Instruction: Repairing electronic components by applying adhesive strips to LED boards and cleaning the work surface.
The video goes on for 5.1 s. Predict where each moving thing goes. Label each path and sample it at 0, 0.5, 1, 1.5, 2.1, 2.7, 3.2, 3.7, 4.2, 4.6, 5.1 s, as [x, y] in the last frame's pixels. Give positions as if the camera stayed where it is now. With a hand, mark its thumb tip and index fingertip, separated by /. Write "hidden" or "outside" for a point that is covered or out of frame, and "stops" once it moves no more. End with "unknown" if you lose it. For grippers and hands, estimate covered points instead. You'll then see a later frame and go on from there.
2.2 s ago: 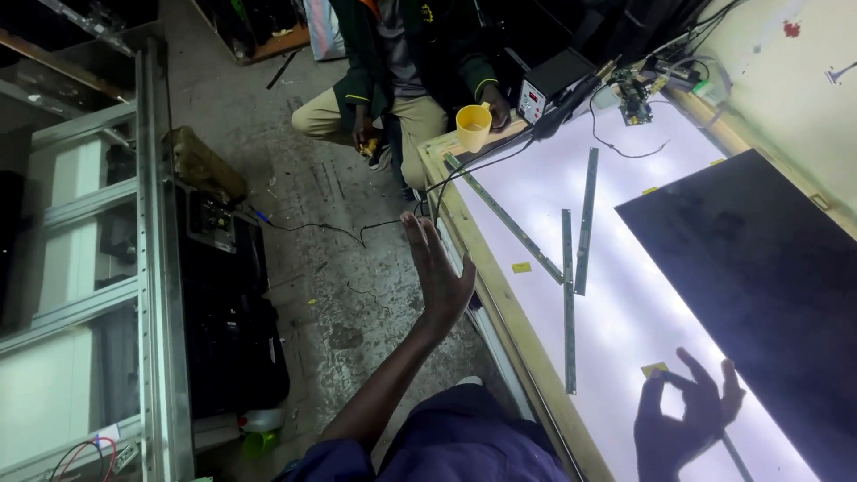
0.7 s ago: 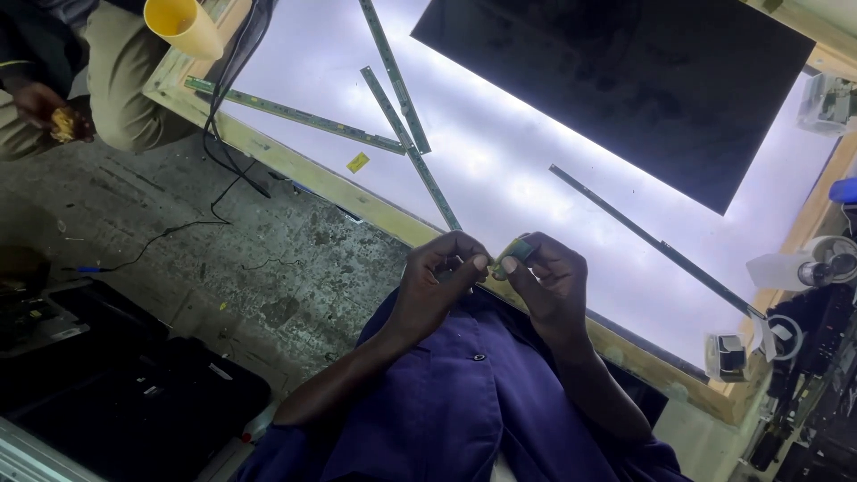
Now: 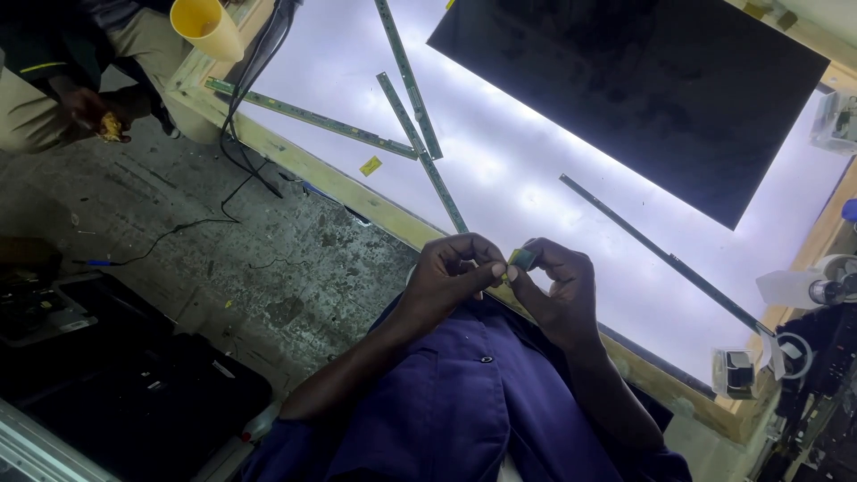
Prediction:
small yellow-green flex film strip: [518, 260] [516, 264] [511, 265] [494, 267] [497, 274] [495, 273] [491, 276] [485, 282] stops
left hand: [506, 271]/[504, 267] [505, 274]/[503, 269] [500, 273]/[497, 270] [482, 275]/[477, 274] [480, 282]/[480, 277] [477, 286]/[479, 284] [472, 286]/[475, 281] [470, 286]/[471, 282] [479, 283]/[475, 280] [487, 286]/[484, 274] [485, 283]/[488, 271]
right hand: [504, 266]/[510, 276] [500, 270]/[507, 281] [499, 270]/[506, 285] [486, 273]/[492, 287] [488, 276]/[492, 291] [488, 272]/[489, 287] [484, 279]/[488, 297] [479, 286]/[484, 301] [476, 295]/[485, 305] [474, 292]/[484, 301] [475, 288]/[481, 297]

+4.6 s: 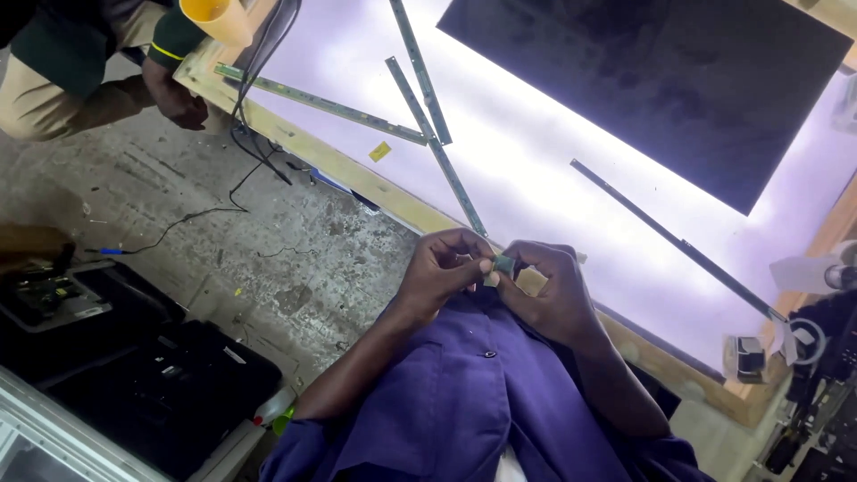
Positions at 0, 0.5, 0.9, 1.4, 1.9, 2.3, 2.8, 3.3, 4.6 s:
small yellow-green flex film strip: [501, 265] [501, 265] [499, 263] [508, 258] [516, 256] [515, 255] [514, 260] [526, 253] [523, 256]
right hand: [484, 272]/[495, 282] [485, 268]/[491, 278] [485, 268]/[490, 275] [498, 265]/[502, 274] [504, 262]/[511, 271] [506, 262]/[509, 268] [506, 267]/[510, 273] [514, 260]/[521, 270] [508, 267]/[515, 280]

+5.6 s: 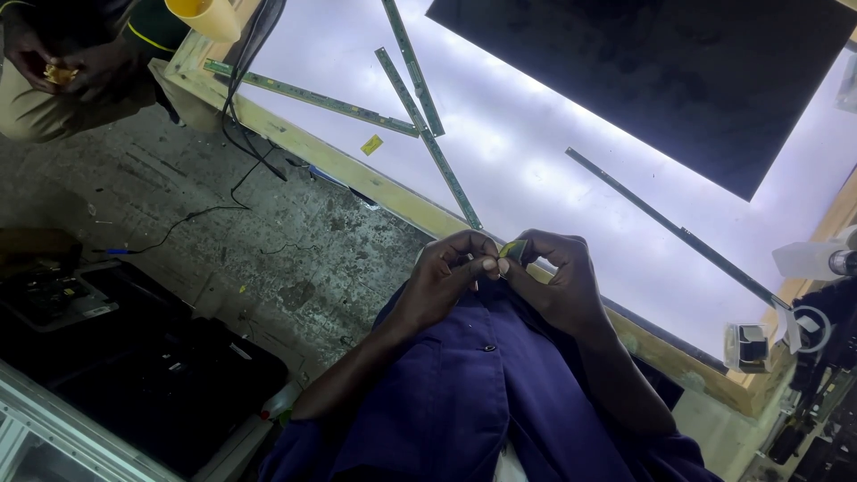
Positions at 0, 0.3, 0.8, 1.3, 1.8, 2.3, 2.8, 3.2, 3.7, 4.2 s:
left hand: [496, 262]/[500, 258] [493, 262]/[498, 258] [495, 260]/[501, 256] [499, 263]/[500, 257] [500, 264]/[500, 257] [498, 261]/[499, 255] [497, 258]/[499, 254] [508, 247]/[530, 229] [516, 237]/[511, 243] [537, 252]/[536, 241]
right hand: [496, 256]/[502, 270] [499, 258]/[507, 272] [500, 259]/[511, 275] [498, 259]/[509, 275] [496, 260]/[509, 276] [498, 264]/[506, 278] [497, 262]/[507, 276] [514, 271]/[508, 282] [528, 266]/[531, 242] [545, 252]/[544, 251]

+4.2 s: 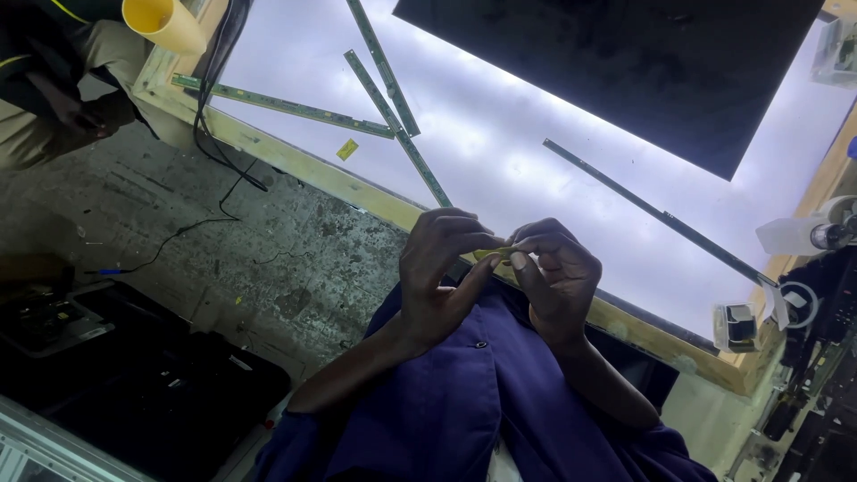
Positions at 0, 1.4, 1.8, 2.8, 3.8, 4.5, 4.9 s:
small yellow-green flex film strip: [494, 254] [473, 244] [479, 246] [506, 245] [505, 250] [497, 160] [487, 139]
small white cotton wad: hidden [563, 234] [605, 234] [726, 227] [846, 227] [794, 221] [518, 159]
left hand: [500, 253]/[498, 242] [470, 247]/[466, 246] [476, 247]/[471, 247] [500, 246]/[498, 246] [496, 252]/[496, 255] [488, 164]/[500, 159] [484, 162]/[483, 148]
right hand: [513, 251]/[513, 249] [564, 241]/[565, 233] [606, 240]/[604, 238] [726, 232]/[725, 232] [845, 234]/[846, 229] [796, 219]/[793, 221] [519, 164]/[522, 159]

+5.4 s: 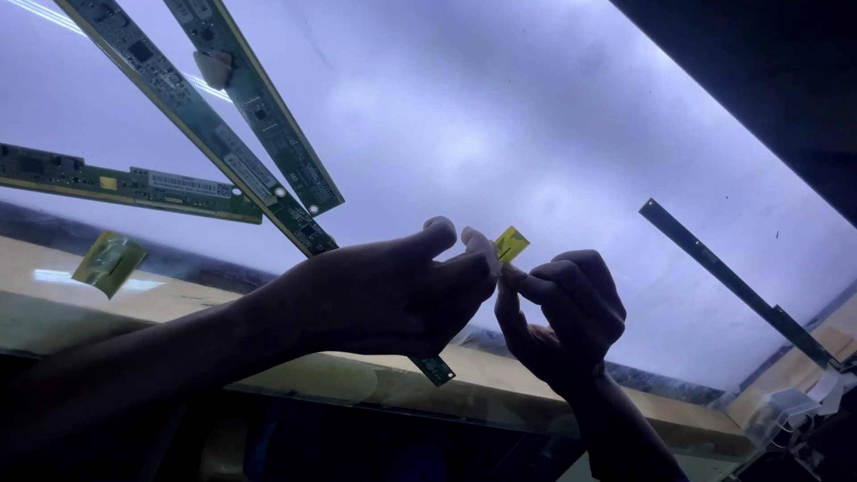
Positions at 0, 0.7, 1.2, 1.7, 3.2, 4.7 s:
small white cotton wad: [505, 270] [543, 278] [553, 277] [521, 275] [510, 283] [508, 274]
left hand: [457, 276]/[477, 250] [489, 275]/[515, 248] [515, 257]/[494, 265] [465, 270]/[464, 261] [465, 281]/[432, 274] [458, 273]/[438, 264]
right hand: [509, 268]/[513, 284] [545, 271]/[556, 291] [554, 270]/[566, 289] [526, 269]/[532, 287] [501, 285]/[514, 294] [500, 274]/[509, 286]

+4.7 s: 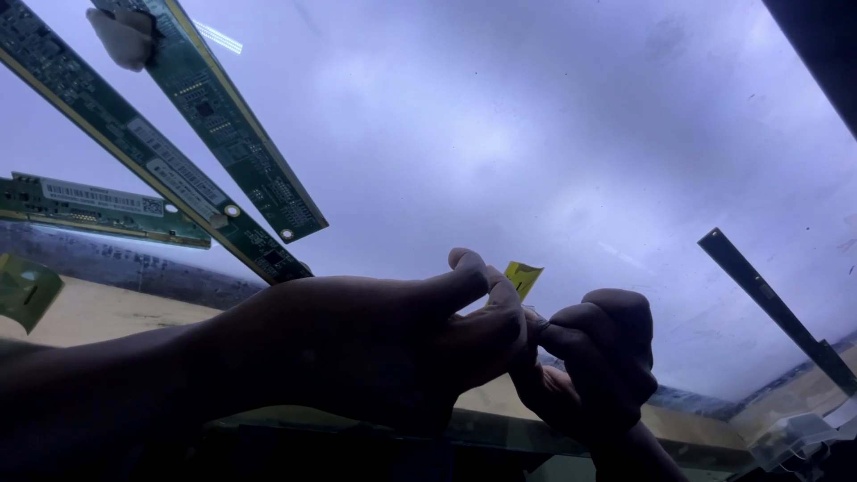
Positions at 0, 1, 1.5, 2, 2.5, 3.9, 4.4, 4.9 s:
small white cotton wad: [530, 316] [537, 319] [528, 315] [531, 306] [525, 306] [529, 302] [545, 296] [532, 298]
left hand: [471, 324]/[445, 305] [469, 329]/[439, 308] [450, 327]/[401, 322] [456, 319]/[410, 317] [456, 320]/[414, 312] [462, 318]/[419, 314] [467, 320]/[461, 296] [462, 317]/[431, 308]
right hand: [521, 317]/[530, 329] [544, 310]/[549, 336] [511, 319]/[525, 328] [530, 305]/[534, 328] [516, 313]/[524, 320] [527, 301]/[532, 312] [550, 289]/[550, 305] [533, 291]/[538, 308]

